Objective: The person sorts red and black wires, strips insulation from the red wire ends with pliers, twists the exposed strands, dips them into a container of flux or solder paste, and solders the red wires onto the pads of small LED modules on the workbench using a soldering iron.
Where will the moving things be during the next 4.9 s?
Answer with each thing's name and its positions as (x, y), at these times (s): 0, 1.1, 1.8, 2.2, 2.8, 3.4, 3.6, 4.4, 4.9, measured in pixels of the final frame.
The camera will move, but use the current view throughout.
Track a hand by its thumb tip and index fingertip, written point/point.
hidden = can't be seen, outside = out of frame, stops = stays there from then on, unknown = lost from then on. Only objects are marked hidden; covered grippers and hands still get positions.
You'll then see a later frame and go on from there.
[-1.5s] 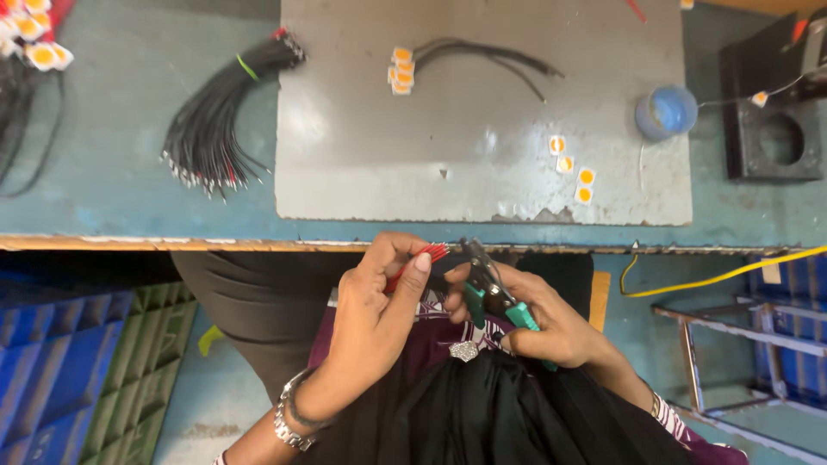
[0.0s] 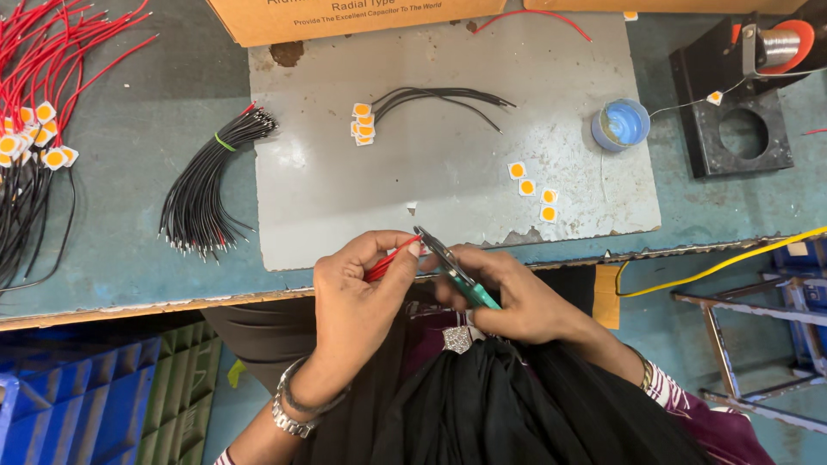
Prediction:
bunch of short red wires: (382, 265) (326, 256) (372, 254) (302, 279) (296, 276) (238, 290) (211, 285) (248, 240) (267, 229)
green-handled wire stripper pliers: (459, 275) (542, 74) (535, 75) stops
single red wire: (534, 12) (534, 12) (534, 12) (537, 34) (540, 57) (474, 109) (516, 79) (445, 240) (430, 227)
left hand: (411, 248)/(413, 242) (326, 261)/(331, 250) (413, 259)/(415, 251) (363, 269)/(361, 260) (361, 262)/(360, 253) (321, 264)/(316, 257) (299, 253)/(294, 241) (327, 211)/(320, 204) (297, 212)/(298, 206)
right hand: (478, 318)/(425, 269) (535, 45)/(548, 14) (457, 257)/(435, 248) (569, 24)/outside (572, 93)/(570, 97) (528, 187)/(529, 176) (519, 192)/(523, 181) (483, 201)/(481, 189) (467, 219)/(467, 211)

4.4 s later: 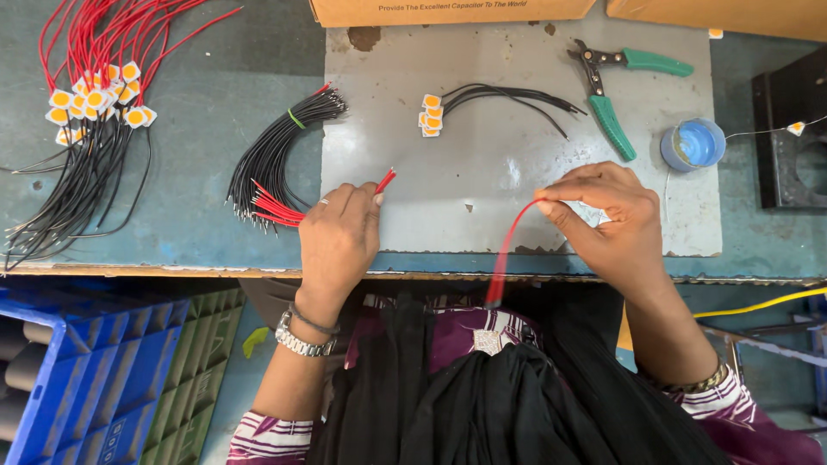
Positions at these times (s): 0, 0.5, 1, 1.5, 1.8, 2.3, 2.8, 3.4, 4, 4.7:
bunch of short red wires: (300, 217) (323, 209) (304, 203) (277, 237) (276, 237) (338, 236) (358, 221) (382, 222) (426, 230) (430, 229)
single red wire: (507, 242) (491, 227) (452, 210) (398, 231) (401, 236) (407, 238) (414, 238) (419, 216) stops
left hand: (379, 198)/(374, 190) (355, 195)/(355, 189) (297, 214)/(324, 206) (283, 251)/(285, 235) (276, 245)/(288, 239) (344, 244)/(343, 235) (357, 232)/(362, 231) (383, 230)/(397, 239) (429, 242)/(432, 252) (433, 242)/(438, 247)
right hand: (543, 206)/(543, 194) (523, 222)/(525, 214) (488, 204)/(488, 197) (443, 227)/(432, 220) (440, 239)/(437, 231) (440, 240)/(435, 233) (443, 237)/(440, 229) (447, 225)/(442, 199) (438, 237)/(434, 232) (444, 232)/(443, 230)

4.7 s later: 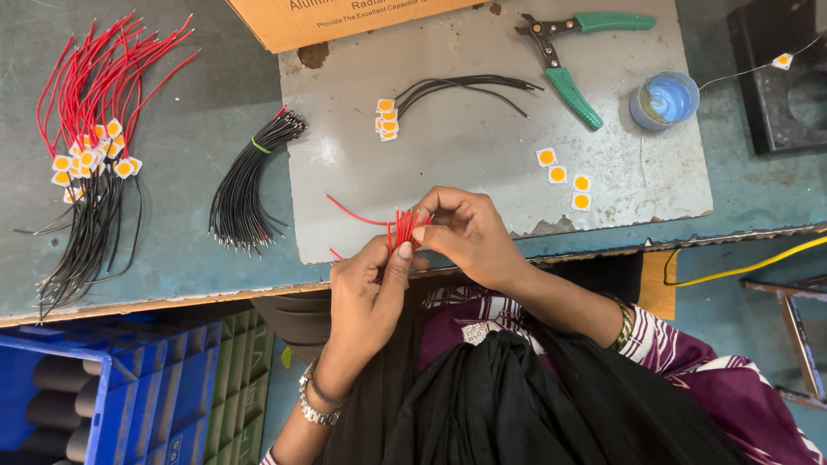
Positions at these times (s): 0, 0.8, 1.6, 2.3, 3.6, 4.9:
bunch of short red wires: (403, 231) (404, 230) (414, 229) (446, 190) (426, 200) (399, 210)
left hand: (406, 244)/(414, 247) (405, 245)/(415, 244) (409, 241)/(425, 241) (435, 219)/(444, 210) (432, 215)/(443, 197) (401, 228)/(411, 223)
right hand: (419, 232)/(417, 230) (417, 236)/(413, 196) (421, 227)/(410, 198) (450, 196)/(447, 133) (430, 186)/(420, 163) (399, 214)/(379, 209)

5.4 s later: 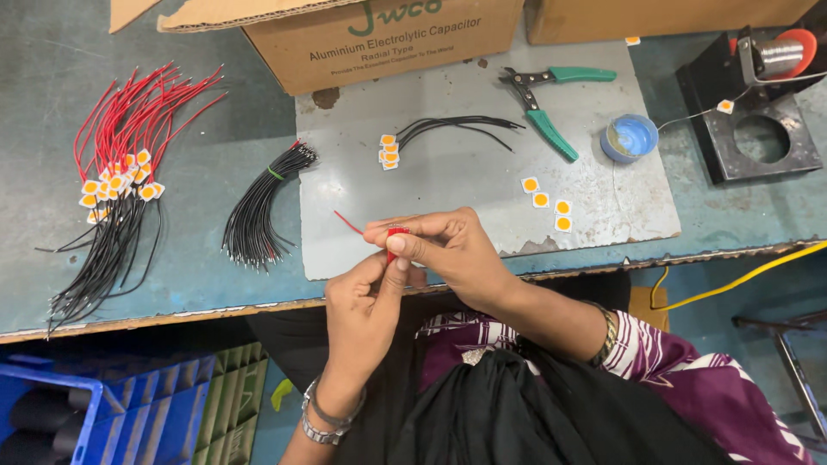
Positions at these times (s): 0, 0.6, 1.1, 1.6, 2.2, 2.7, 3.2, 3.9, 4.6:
bunch of short red wires: (393, 245) (392, 256) (399, 262) (407, 271) (424, 252) (424, 253) (421, 252) (355, 272) (369, 299)
left hand: (406, 257)/(413, 270) (400, 273)/(416, 272) (409, 271)/(421, 272) (420, 272)/(427, 277) (427, 266)/(438, 260) (428, 266)/(440, 266) (427, 264)/(439, 264) (361, 277)/(369, 272) (371, 307)/(376, 306)
right hand: (399, 239)/(379, 238) (397, 259)/(378, 230) (403, 245)/(392, 230) (417, 258)/(402, 243) (440, 253)/(446, 195) (443, 252)/(437, 206) (438, 250)/(431, 228) (613, 183)/(667, 113) (600, 174)/(685, 120)

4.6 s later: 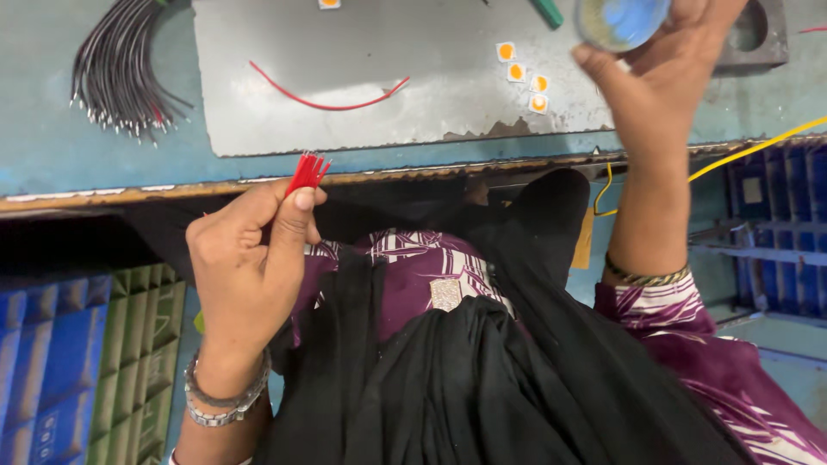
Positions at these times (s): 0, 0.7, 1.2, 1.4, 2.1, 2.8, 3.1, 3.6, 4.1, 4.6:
bunch of short red wires: (304, 178) (376, 195) (372, 178) (378, 175) (380, 171) (389, 166) (392, 168) (383, 181) (383, 181) (371, 178)
small blue flux container: (623, 17) (398, 157) (394, 146) (394, 142) (394, 146) (419, 131) (419, 139) (423, 137) (423, 138) (438, 118)
left hand: (306, 187)/(313, 189) (368, 205)/(374, 228) (364, 180)/(370, 210) (364, 175)/(370, 208) (372, 166)/(359, 201) (380, 164)/(365, 197) (383, 167)/(367, 197) (379, 177)/(360, 205) (376, 178)/(359, 204) (360, 173)/(350, 203)
right hand: (581, 52)/outside (399, 183)/(489, 119) (394, 168)/(477, 113) (392, 169)/(479, 110) (398, 171)/(478, 114) (416, 152)/(522, 89) (414, 159)/(524, 100) (416, 155)/(535, 101) (421, 156)/(526, 109) (433, 149)/(546, 81)

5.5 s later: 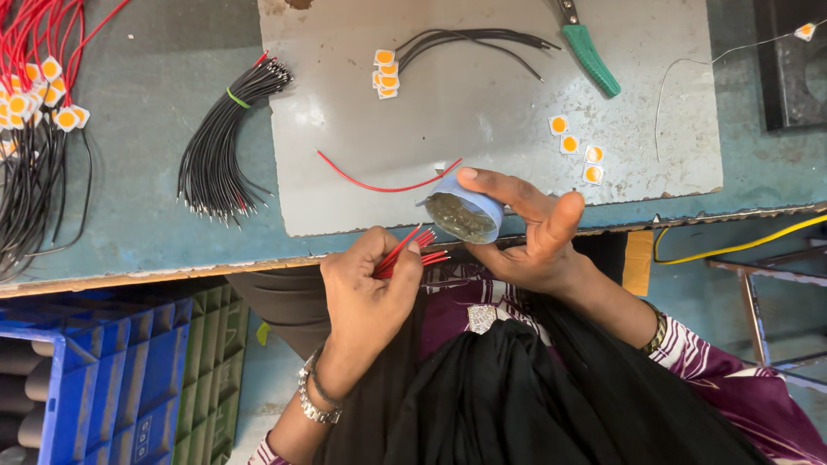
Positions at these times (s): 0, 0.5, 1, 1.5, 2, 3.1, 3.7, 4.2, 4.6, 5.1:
bunch of short red wires: (403, 256) (406, 259) (405, 257) (406, 259) (399, 260) (386, 250) (383, 234) (373, 239) stops
small blue flux container: (464, 211) (457, 220) (456, 227) (453, 230) (462, 220) (468, 201) (479, 189) (446, 216) (430, 237) (428, 245)
left hand: (409, 242)/(393, 267) (413, 247)/(401, 265) (411, 248)/(396, 268) (413, 247)/(395, 268) (404, 249)/(388, 270) (399, 236)/(394, 247) (399, 233)/(392, 233) (389, 243)/(390, 246) (387, 238)/(389, 237) (389, 236)/(387, 234)
right hand: (460, 228)/(583, 195) (455, 232)/(574, 218) (453, 237)/(568, 229) (451, 237)/(559, 230) (459, 230)/(581, 215) (463, 219)/(583, 183) (474, 208)/(602, 167) (450, 248)/(444, 176) (444, 272)/(417, 207) (448, 278)/(410, 216)

